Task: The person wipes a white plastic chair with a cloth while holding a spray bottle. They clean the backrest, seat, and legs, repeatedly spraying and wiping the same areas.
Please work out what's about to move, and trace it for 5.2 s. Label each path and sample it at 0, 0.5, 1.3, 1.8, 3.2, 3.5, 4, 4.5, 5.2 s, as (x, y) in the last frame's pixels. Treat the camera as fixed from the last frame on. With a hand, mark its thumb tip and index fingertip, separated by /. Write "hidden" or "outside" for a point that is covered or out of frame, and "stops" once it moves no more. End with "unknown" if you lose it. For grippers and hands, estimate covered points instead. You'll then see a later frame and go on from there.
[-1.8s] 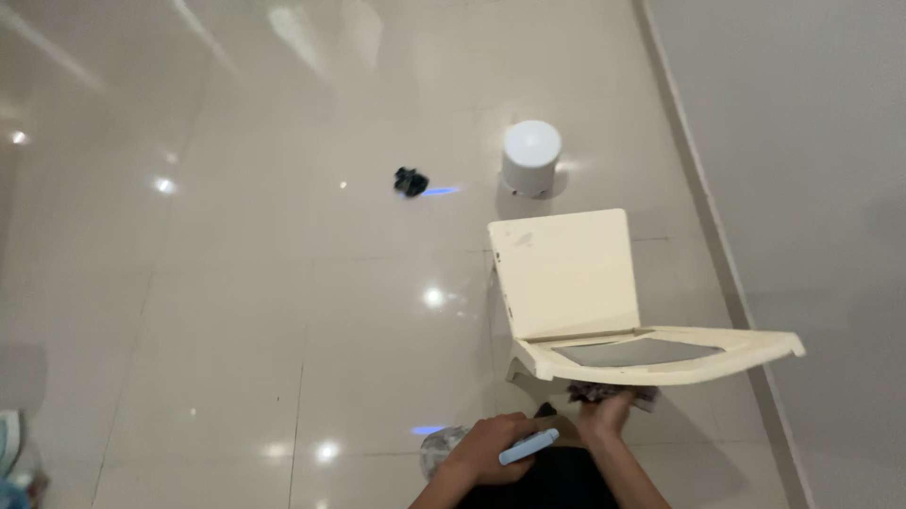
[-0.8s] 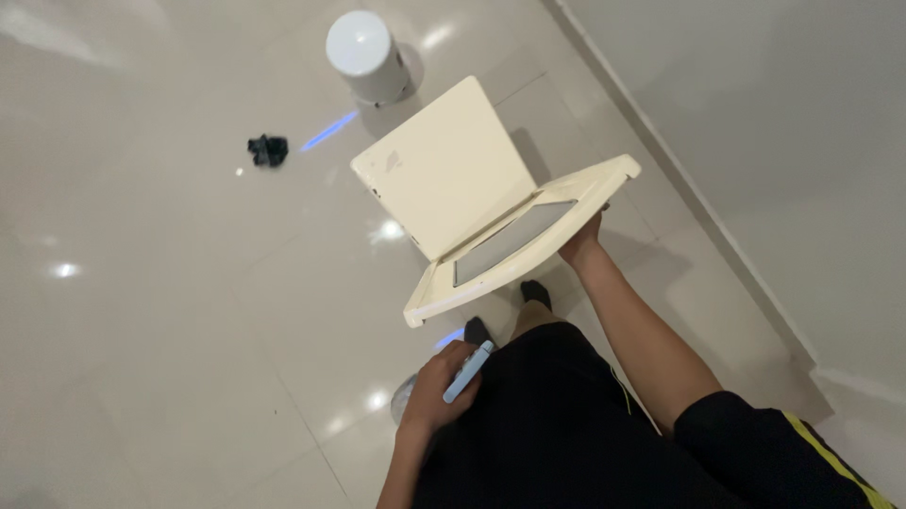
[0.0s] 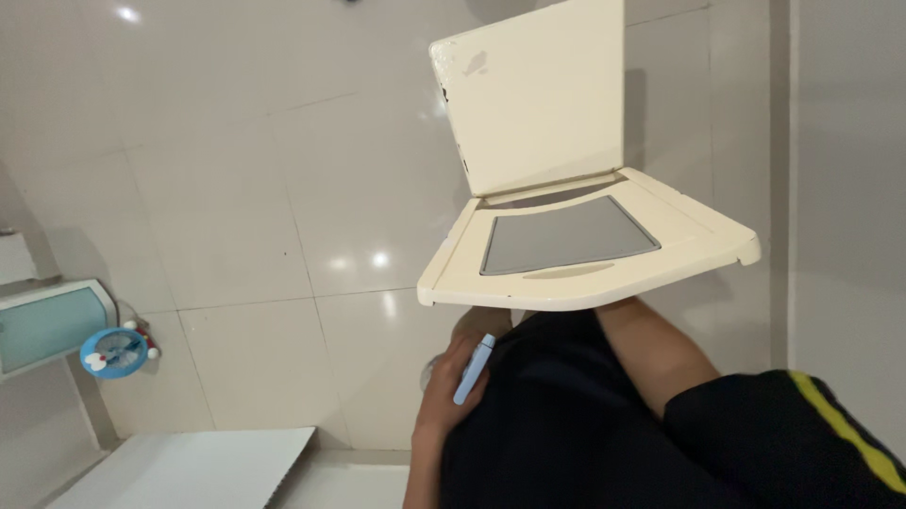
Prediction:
clear spray bottle with light blue trigger head: (459, 372) (421, 348) (369, 379) (391, 405) (437, 413) (417, 418) (418, 432) (477, 392) (503, 446)
gray checkered cloth: hidden hidden (554, 318) (518, 299) (698, 306) (578, 319) (542, 307) (580, 242) (418, 271)
left hand: (482, 370)/(485, 335) (453, 359)/(467, 329) (399, 395)/(415, 371) (427, 413)/(436, 389) (477, 425)/(483, 399) (469, 421)/(465, 400) (467, 425)/(460, 404) (533, 362)/(516, 349) (512, 390)/(503, 384)
right hand: (578, 210)/(547, 211) (551, 243)/(519, 226) (587, 295)/(567, 267) (552, 278)/(525, 254) (678, 321)/(693, 300) (563, 335)/(568, 316) (570, 272)/(528, 273) (597, 203)/(573, 216) (441, 287)/(399, 249)

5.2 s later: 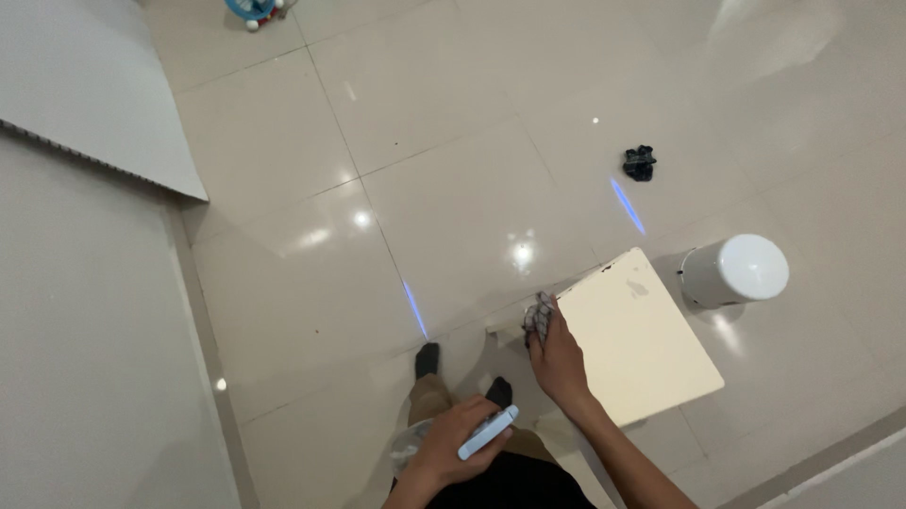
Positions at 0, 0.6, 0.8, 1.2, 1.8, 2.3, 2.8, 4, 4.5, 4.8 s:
clear spray bottle with light blue trigger head: (450, 441) (491, 499) outside outside outside outside outside outside outside outside
gray checkered cloth: (539, 317) (602, 477) (623, 482) (632, 463) (639, 489) outside outside (595, 439) outside (580, 428)
left hand: (509, 433)/(501, 422) (552, 503)/(547, 482) outside outside outside outside outside outside outside/(594, 488) outside/(582, 476)
right hand: (533, 339)/(553, 298) (619, 501)/(605, 454) (635, 503)/(630, 453) (631, 489)/(648, 454) (639, 505)/(643, 493) outside (697, 488)/(671, 485) (596, 458)/(607, 436) outside/(639, 501) (582, 435)/(581, 423)

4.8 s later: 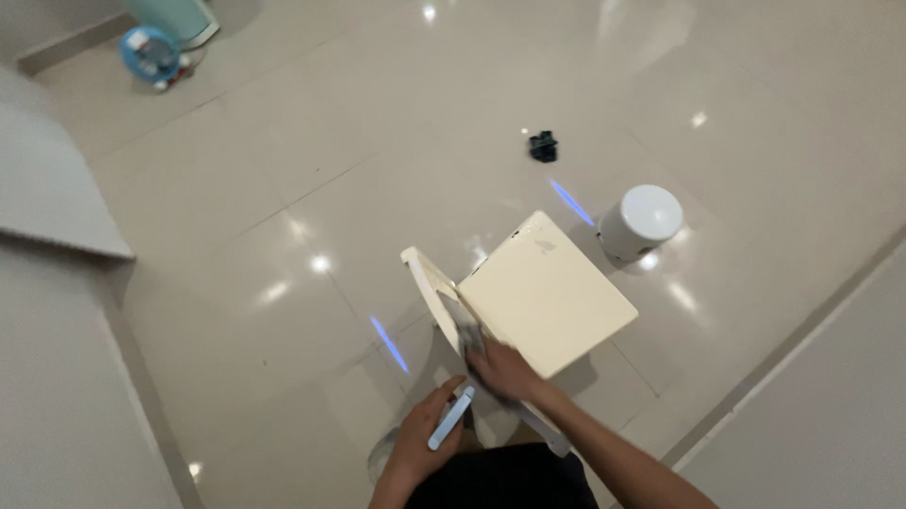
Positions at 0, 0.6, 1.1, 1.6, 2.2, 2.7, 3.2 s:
clear spray bottle with light blue trigger head: (422, 437) (481, 458) (526, 496) (515, 485) (494, 471) (467, 485) (467, 493)
gray checkered cloth: (474, 351) (521, 387) (505, 375) (483, 362) (561, 410) (542, 397) (555, 423)
left hand: (457, 419)/(461, 376) (505, 436)/(494, 401) (531, 464)/(518, 437) (518, 450)/(507, 430) (520, 450)/(516, 425) (497, 472)/(498, 439) (499, 476)/(500, 445)
right hand: (474, 354)/(477, 347) (525, 397)/(520, 396) (513, 399)/(496, 344) (496, 381)/(481, 333) (565, 418)/(557, 397) (538, 403)/(552, 405) (555, 434)/(567, 428)

